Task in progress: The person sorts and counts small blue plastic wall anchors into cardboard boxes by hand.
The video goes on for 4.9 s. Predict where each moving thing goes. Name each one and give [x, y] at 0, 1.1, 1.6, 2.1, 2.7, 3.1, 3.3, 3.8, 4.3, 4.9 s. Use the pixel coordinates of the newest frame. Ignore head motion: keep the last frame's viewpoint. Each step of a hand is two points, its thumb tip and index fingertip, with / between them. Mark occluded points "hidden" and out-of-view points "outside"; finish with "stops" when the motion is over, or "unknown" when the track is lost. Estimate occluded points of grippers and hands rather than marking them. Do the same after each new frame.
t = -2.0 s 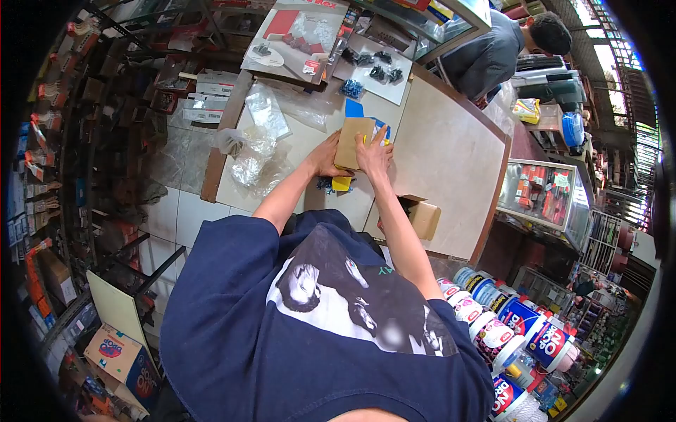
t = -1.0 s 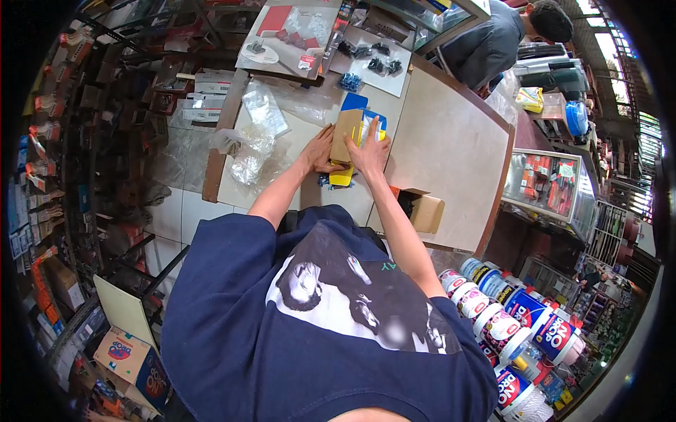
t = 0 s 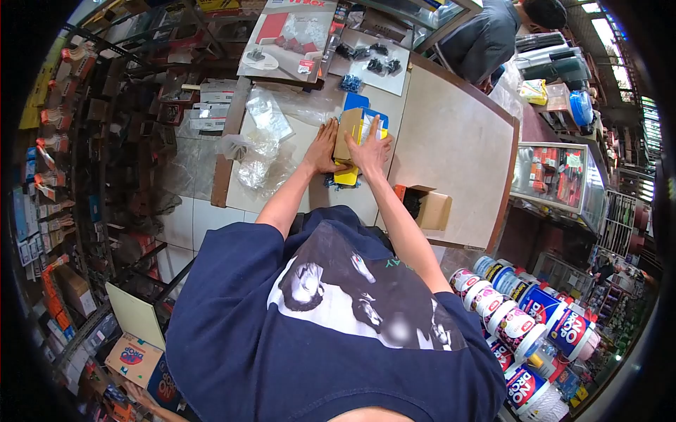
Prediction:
heap of small blue wall anchors: [333, 183] [333, 176] [337, 169] [333, 163] [330, 156] [332, 154] [334, 152] [336, 148] stops
left hand: [347, 166]/[338, 123] [338, 170]/[335, 123] [336, 180]/[326, 135] [318, 191]/[329, 141] [318, 192]/[329, 143] [319, 192]/[328, 142] [322, 190]/[328, 141] [331, 174]/[328, 132] [344, 170]/[345, 129] [348, 166]/[350, 130]
right hand: [345, 136]/[380, 117] [343, 143]/[389, 120] [342, 144]/[386, 120] [343, 143]/[388, 120] [349, 140]/[392, 122] [351, 142]/[393, 122] [353, 141]/[395, 124] [356, 144]/[399, 126] stops

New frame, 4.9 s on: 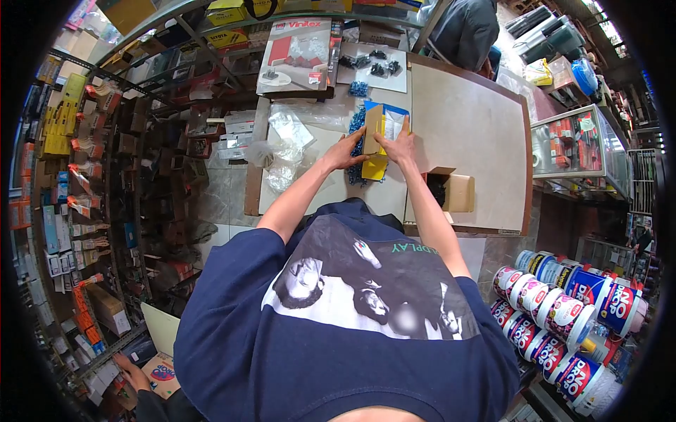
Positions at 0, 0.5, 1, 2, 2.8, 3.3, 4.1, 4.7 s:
yellow and blue cardboard box: [383, 134] [384, 134] [384, 133] [386, 133] [388, 133] [392, 132] [429, 122] [419, 129]
heap of small blue wall anchors: [357, 145] [357, 144] [358, 143] [359, 144] [359, 144] [362, 145] [373, 145] [373, 145]
right hand: [375, 136]/[411, 117] [375, 137]/[411, 117] [375, 136]/[412, 117] [378, 136]/[415, 116] [380, 137]/[417, 119] [384, 137]/[422, 118] [454, 129]/[436, 121] [436, 146]/[430, 132]

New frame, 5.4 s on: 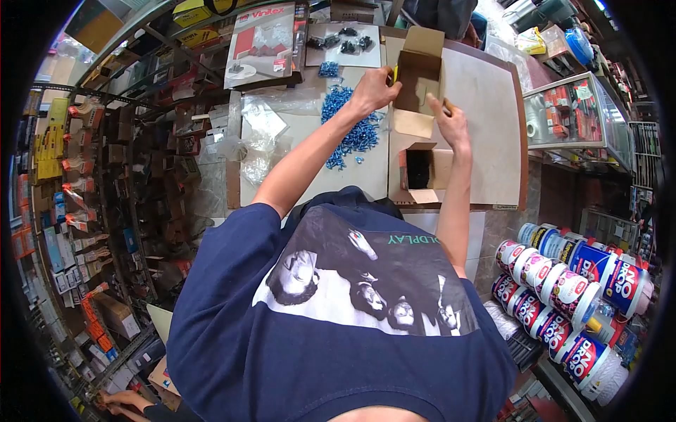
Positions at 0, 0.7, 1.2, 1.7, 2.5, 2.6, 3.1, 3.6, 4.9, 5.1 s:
yellow and blue cardboard box: [419, 82] [419, 101] stops
heap of small blue wall anchors: [353, 129] [353, 129] [353, 129] [346, 123] [344, 121] stops
small clear plastic bag: hidden hidden hidden hidden hidden hidden hidden [332, 123] [340, 129] [338, 136]
left hand: [400, 84]/[392, 78] [313, 130]/[304, 128] [318, 146]/[310, 136] [335, 182]/[334, 176] [334, 157]/[330, 152] [328, 150]/[323, 147] [299, 169]/[297, 155] [309, 114]/[303, 110] [338, 140]/[334, 136] [337, 139]/[332, 129]
right hand: [432, 100]/[443, 101] [437, 100]/[447, 101] [366, 143]/[389, 123] [342, 141]/[370, 123] [357, 144]/[361, 149] [360, 144]/[366, 150] [369, 157]/[369, 166] [350, 141]/[348, 147] [351, 138]/[351, 134] [352, 140]/[351, 135]

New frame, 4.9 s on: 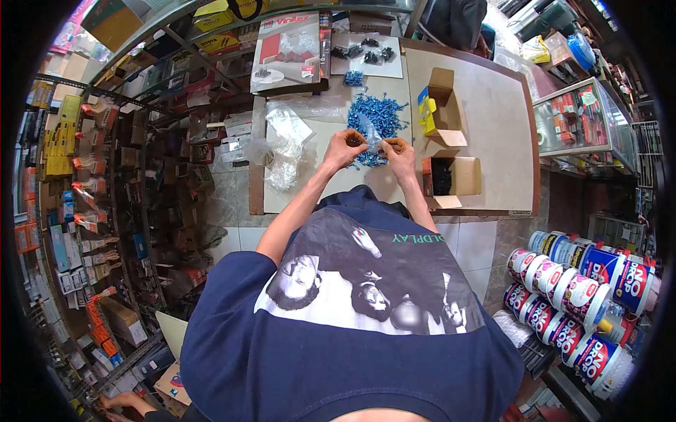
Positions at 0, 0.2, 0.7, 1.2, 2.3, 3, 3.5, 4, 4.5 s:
small clear plastic bag: [370, 136] [367, 143] [366, 148] [368, 155] [366, 157] [372, 149] [369, 148] [371, 148] [368, 157]

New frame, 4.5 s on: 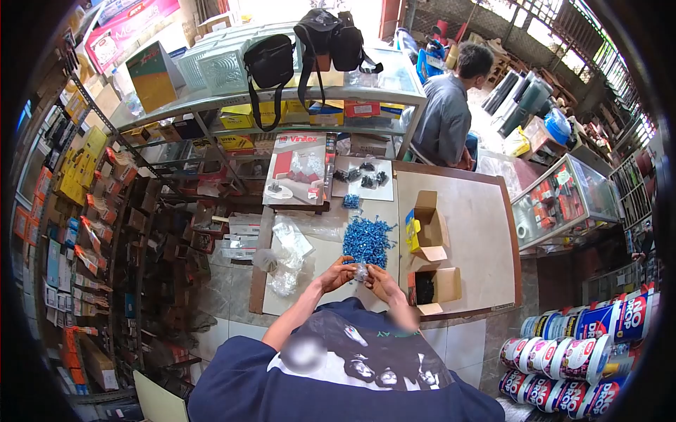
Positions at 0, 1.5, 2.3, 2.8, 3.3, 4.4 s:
small clear plastic bag: [360, 273] [362, 268] [360, 264] [366, 253] stops

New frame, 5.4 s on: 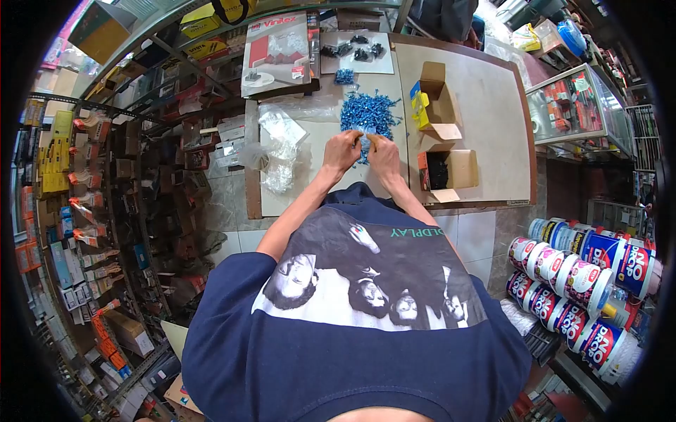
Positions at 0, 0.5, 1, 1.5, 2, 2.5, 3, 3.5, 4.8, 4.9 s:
small clear plastic bag: [363, 137] [363, 139] [362, 141] [361, 139] [374, 154] [375, 147] [369, 145] [387, 151] [398, 164] [398, 164]
left hand: [359, 141]/[361, 135] [352, 142]/[355, 134] [356, 145]/[355, 134] [352, 138]/[350, 130] [369, 153]/[362, 145] [373, 147]/[366, 141] [363, 141]/[358, 136] [385, 146]/[371, 139] [329, 148]/[327, 146] [330, 145]/[327, 143]
right hand: [372, 143]/[369, 135] [371, 144]/[373, 141] [372, 144]/[377, 141] [364, 152]/[375, 137] [367, 160]/[372, 148] [371, 153]/[383, 141] [374, 153]/[382, 154] [375, 158]/[384, 141] [389, 170]/[392, 161] [388, 170]/[392, 161]

